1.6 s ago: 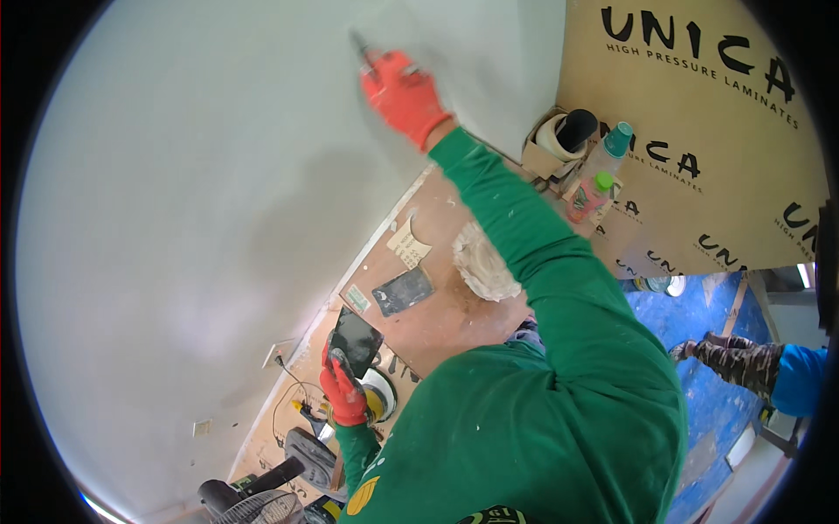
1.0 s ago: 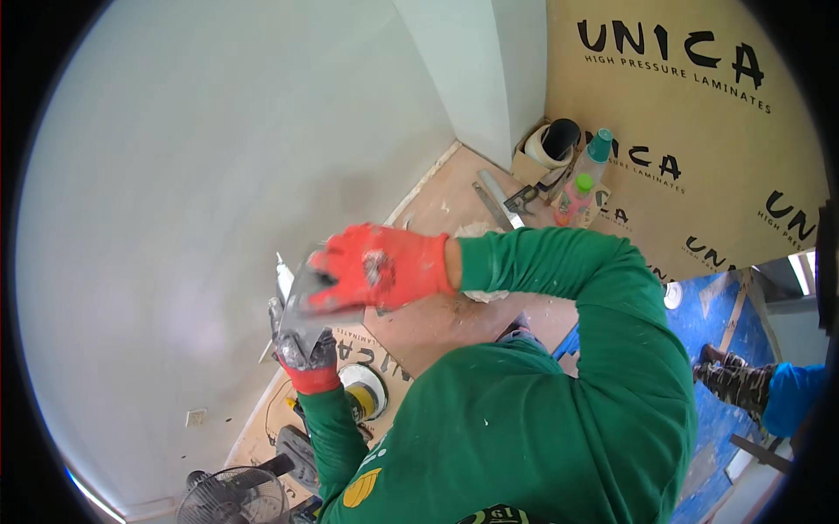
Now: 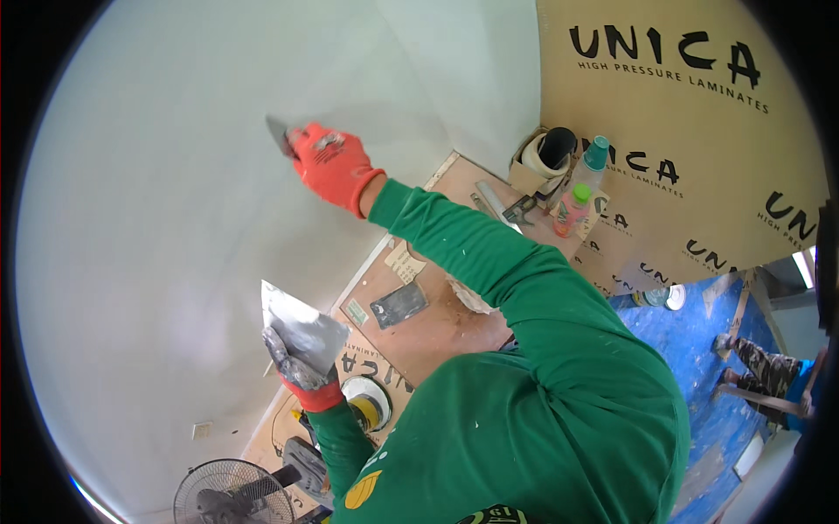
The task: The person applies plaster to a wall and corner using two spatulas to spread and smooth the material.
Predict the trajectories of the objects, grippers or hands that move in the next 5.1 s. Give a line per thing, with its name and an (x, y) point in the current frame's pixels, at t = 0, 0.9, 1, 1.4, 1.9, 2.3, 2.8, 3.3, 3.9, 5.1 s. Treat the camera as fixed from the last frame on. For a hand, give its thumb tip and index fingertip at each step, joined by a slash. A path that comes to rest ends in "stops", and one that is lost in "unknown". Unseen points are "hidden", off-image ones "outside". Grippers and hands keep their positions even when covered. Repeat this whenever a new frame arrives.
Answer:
metal plaster spatula blade: (281, 134) outside outside (347, 13) (315, 10) (270, 106) (300, 27) (276, 369) (378, 14) (350, 164)
metal spatula blade with plaster blob: (303, 329) (360, 331) (359, 335) (362, 332) (362, 342) (362, 325) (363, 332) (292, 305) (293, 333) (346, 336)
left hand: (267, 338)/(277, 316) (356, 356)/(348, 336) (356, 359)/(348, 339) (353, 351)/(348, 330) (350, 356)/(345, 338) (347, 348)/(341, 325) (346, 352)/(342, 335) (323, 326)/(305, 308) (261, 343)/(269, 324) (348, 355)/(339, 335)
right hand: (319, 142)/(318, 127) (394, 11)/(406, 7) (380, 11)/(395, 6) (365, 28)/(366, 14) (316, 34)/(330, 20) (302, 105)/(292, 92) (309, 49)/(317, 35) (312, 345)/(267, 353) (386, 37)/(394, 30) (380, 177)/(371, 142)

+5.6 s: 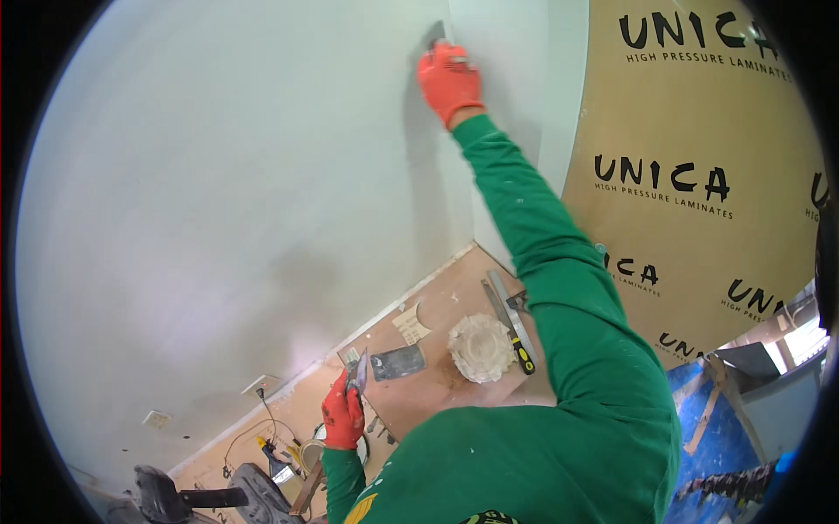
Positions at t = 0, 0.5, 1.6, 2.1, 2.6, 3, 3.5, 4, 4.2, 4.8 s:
metal plaster spatula blade: (435, 37) (442, 42) (419, 58) (295, 356) (455, 60) (379, 88) (474, 96) (349, 368) (373, 395) (402, 374)
metal spatula blade with plaster blob: (358, 373) (361, 378) (358, 381) (313, 317) (305, 354) (324, 385) (325, 431) (301, 415) (309, 410) (362, 413)
left hand: (352, 392)/(348, 374) (352, 392)/(348, 375) (345, 394)/(341, 375) (330, 341)/(325, 321) (269, 358)/(275, 338) (289, 390)/(297, 370) (311, 451)/(296, 437) (298, 436)/(279, 419) (310, 428)/(285, 414) (377, 436)/(357, 421)
right hand: (424, 57)/(436, 54) (440, 56)/(451, 60) (419, 75)/(427, 73) (340, 346)/(298, 345) (454, 82)/(461, 78) (385, 109)/(390, 96) (465, 113)/(479, 117) (374, 386)/(348, 368) (400, 394)/(369, 384) (407, 419)/(385, 378)

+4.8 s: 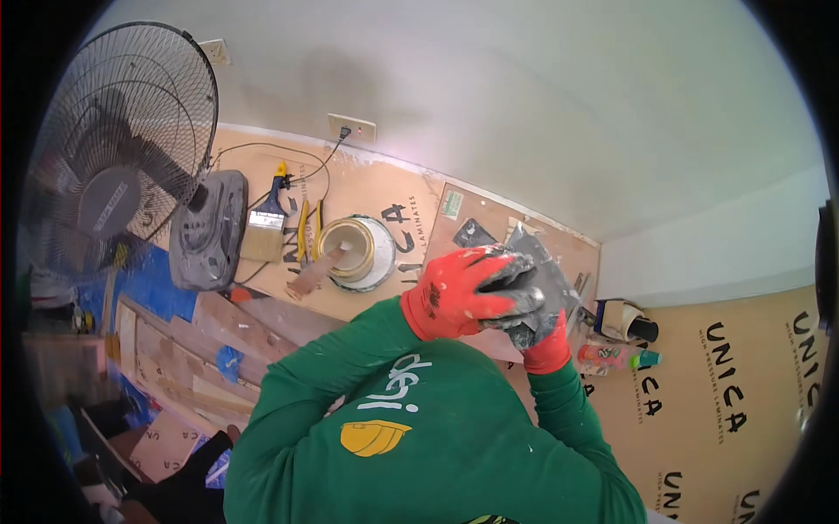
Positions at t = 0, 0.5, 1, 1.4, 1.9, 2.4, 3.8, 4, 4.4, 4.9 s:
metal plaster spatula blade: (548, 282) (575, 311) (554, 294) (559, 290) (565, 283) (568, 288) (574, 277) (575, 282) (576, 286) (586, 284)
metal spatula blade with plaster blob: (522, 282) (518, 295) (418, 213) (392, 177) (393, 176) (390, 170) (390, 178) (394, 181) (405, 162) (582, 258)
left hand: (490, 308)/(521, 286) (519, 310)/(504, 272) (398, 211)/(403, 199) (375, 174)/(380, 169) (381, 172)/(382, 166) (378, 161)/(383, 164) (377, 174)/(382, 173) (380, 173)/(385, 172) (402, 156)/(401, 158) (562, 276)/(584, 259)
right hand: (500, 313)/(527, 267) (565, 335)/(576, 309) (561, 307)/(561, 285) (565, 302)/(563, 295) (571, 294)/(570, 291) (573, 297)/(574, 289) (580, 284)/(579, 281) (579, 290)/(577, 287) (581, 296)/(581, 289) (588, 277)/(582, 267)

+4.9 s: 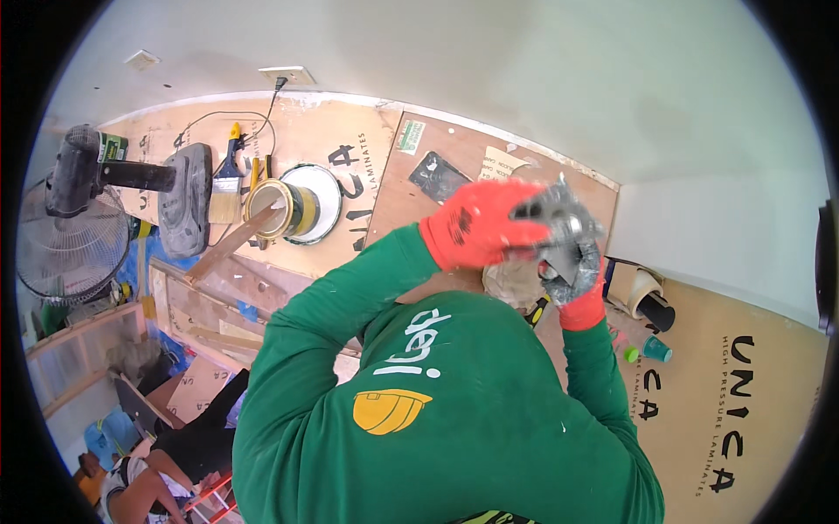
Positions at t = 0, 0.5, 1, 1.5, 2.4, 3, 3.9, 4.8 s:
metal plaster spatula blade: (569, 249) (594, 221) (584, 227) (589, 204) (522, 227) (542, 221) (541, 219) (549, 220)
metal spatula blade with plaster blob: (551, 217) (316, 102) (345, 82) (491, 174) (342, 114) (354, 109) (346, 118) (331, 87)
left hand: (521, 240)/(551, 220) (332, 108)/(332, 115) (360, 96)/(349, 91) (475, 169)/(483, 160) (324, 109)/(333, 103) (341, 106)/(346, 102) (329, 112)/(337, 110) (325, 78)/(329, 84)
right hand: (571, 241)/(568, 223) (618, 224)/(604, 219) (604, 234)/(596, 224) (582, 234)/(592, 209) (531, 248)/(532, 227) (547, 236)/(550, 219) (547, 235)/(549, 225) (554, 236)/(555, 224)

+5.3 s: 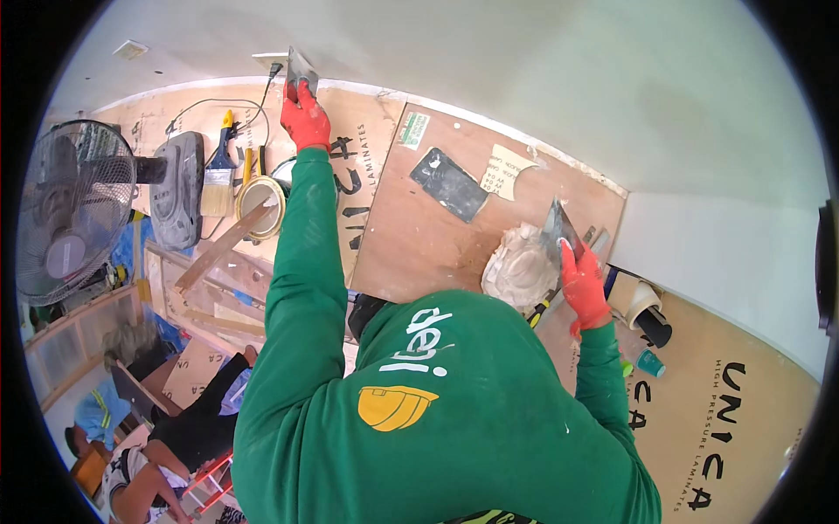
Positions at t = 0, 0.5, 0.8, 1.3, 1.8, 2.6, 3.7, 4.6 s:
metal plaster spatula blade: (560, 233) (565, 234) (563, 224) (573, 222) (559, 232) (558, 226) (555, 272) (578, 266)
metal spatula blade with plaster blob: (302, 72) (307, 71) (336, 73) (427, 87) (513, 223) (298, 60) (515, 244) (486, 265)
left hand: (305, 84)/(301, 83) (318, 77)/(310, 76) (350, 79)/(345, 77) (433, 105)/(416, 92) (480, 244)/(508, 226) (315, 69)/(298, 65) (509, 214)/(537, 201) (470, 279)/(486, 251)
right hand: (562, 252)/(566, 239) (567, 252)/(571, 244) (570, 243)/(572, 235) (574, 249)/(581, 231) (546, 256)/(570, 216) (547, 251)/(566, 217) (555, 294)/(559, 276) (561, 285)/(599, 257)

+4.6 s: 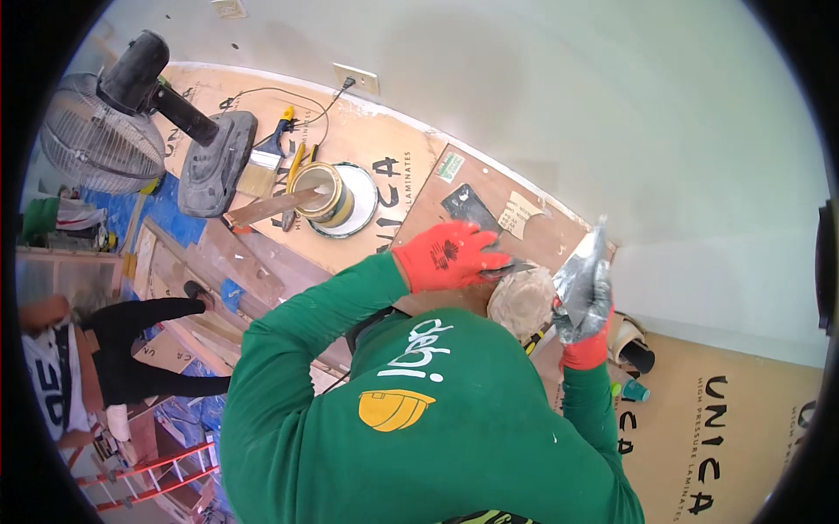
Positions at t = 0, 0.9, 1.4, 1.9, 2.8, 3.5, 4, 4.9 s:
metal plaster spatula blade: (582, 272) (530, 255) (446, 311) (423, 285) (395, 306) (422, 280) (280, 327) (190, 413)
metal spatula blade with plaster blob: (509, 269) (432, 253) (414, 232) (363, 275) (315, 318) (301, 405) (293, 362) (203, 423)
yellow tin can with wooden stirring stick: (324, 195) (324, 195) (324, 195) (324, 195) (324, 195) (324, 195) (324, 195) (281, 197)
left hand: (494, 279)/(509, 257) (415, 257)/(420, 231) (387, 244)/(387, 219) (337, 302)/(338, 262) (272, 325)/(279, 297) (280, 422)/(276, 404) (267, 369)/(272, 350) (201, 437)/(192, 430)
right hand: (567, 291)/(598, 264) (536, 285)/(554, 259) (474, 324)/(465, 294) (419, 309)/(439, 282) (411, 318)/(392, 301) (427, 254)/(415, 245) (309, 328)/(308, 309) (275, 217)/(265, 168)

